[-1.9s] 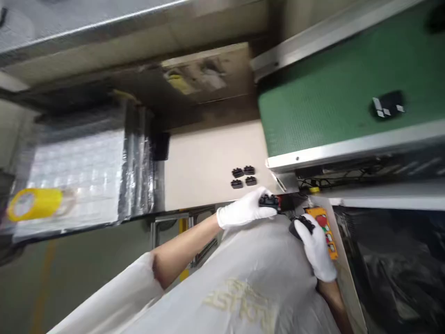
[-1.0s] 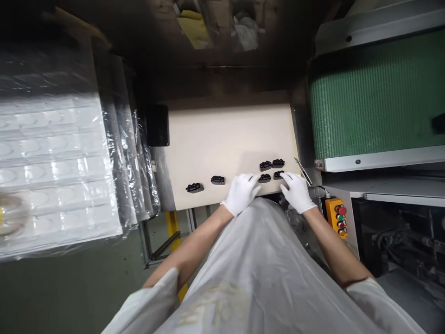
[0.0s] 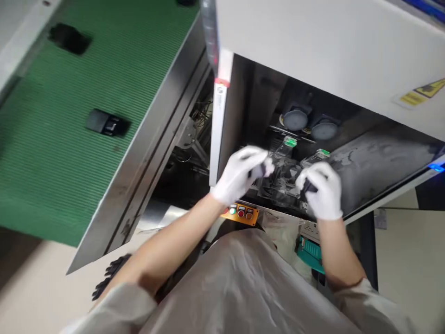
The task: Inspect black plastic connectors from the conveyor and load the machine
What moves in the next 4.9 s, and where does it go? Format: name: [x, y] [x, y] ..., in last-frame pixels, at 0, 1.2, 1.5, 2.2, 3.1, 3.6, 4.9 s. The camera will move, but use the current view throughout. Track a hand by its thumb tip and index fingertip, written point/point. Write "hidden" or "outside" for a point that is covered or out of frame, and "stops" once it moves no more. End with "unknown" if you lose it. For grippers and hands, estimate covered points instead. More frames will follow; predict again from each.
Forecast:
black plastic connector: [259, 171] [301, 135] [299, 137] [299, 142] [288, 138] [298, 142] hidden
black plastic connector: [308, 187] [327, 146] [326, 148] [333, 153] [322, 156] [327, 153] hidden
left hand: [269, 152]/[265, 159] [308, 133]/[304, 140] [307, 133]/[303, 141] [305, 132]/[300, 143] [299, 128]/[301, 137] [308, 131]/[302, 141] outside
right hand: [300, 170]/[305, 174] [326, 138]/[314, 144] [327, 136]/[317, 143] [343, 138]/[318, 145] [333, 139]/[316, 146] [331, 144]/[316, 147] [227, 228]/[237, 203]

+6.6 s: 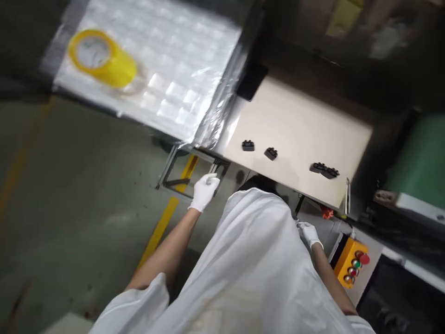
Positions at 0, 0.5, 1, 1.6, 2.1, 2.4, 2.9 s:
clear plastic compartment tray: hidden hidden hidden [217, 110] [194, 133] [173, 188] [182, 180]
right hand: [297, 218]/[297, 221] [262, 188]/[264, 190] [223, 158]/[225, 157] [231, 132]/[233, 131] [202, 171]/[204, 169] [213, 178]/[219, 170] [209, 176]/[212, 179]

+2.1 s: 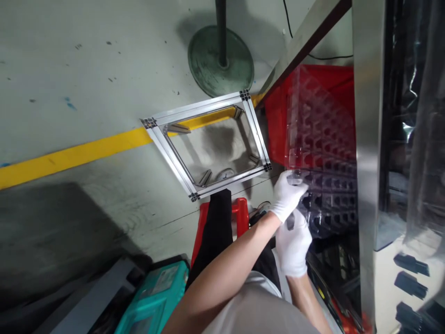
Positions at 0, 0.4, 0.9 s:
clear plastic compartment tray: [327, 153] [222, 204] [198, 150]
left hand: [308, 187]/[294, 173] [195, 217]/[199, 208] unknown
right hand: [288, 214]/[288, 206] [301, 242]/[311, 231] [244, 181]/[242, 185]

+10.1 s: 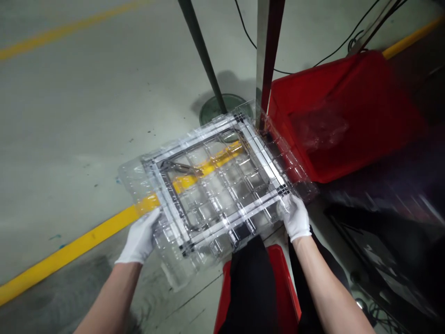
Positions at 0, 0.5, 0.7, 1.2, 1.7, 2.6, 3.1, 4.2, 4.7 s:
clear plastic compartment tray: [217, 187] [214, 185] [211, 181] [206, 172] [209, 175] stops
left hand: [161, 214]/[162, 211] [156, 205]/[159, 203] [156, 206]/[159, 202] [155, 204]/[155, 200] [160, 198]/[159, 194] [159, 198]/[159, 195] [148, 199]/[143, 198] [235, 221]/[234, 192] [231, 218]/[234, 198]
right hand: [290, 196]/[292, 197] [285, 189]/[288, 190] [284, 191]/[288, 192] [280, 196]/[284, 196] [278, 192]/[283, 190] [278, 189]/[281, 192] [283, 192]/[284, 193] [278, 234]/[277, 231] [259, 194]/[248, 190]

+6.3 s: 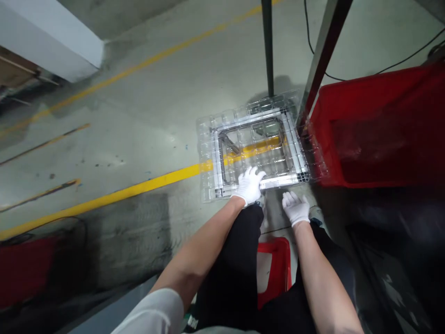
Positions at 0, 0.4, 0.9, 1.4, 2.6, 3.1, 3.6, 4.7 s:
clear plastic compartment tray: [257, 148] [250, 151] [248, 155] [249, 156] [239, 155] stops
black smartphone: hidden hidden hidden hidden hidden hidden [264, 308] [227, 152]
right hand: [303, 195]/[292, 191] [327, 221]/[317, 220] [401, 322]/[381, 307] [384, 306]/[366, 291] unknown

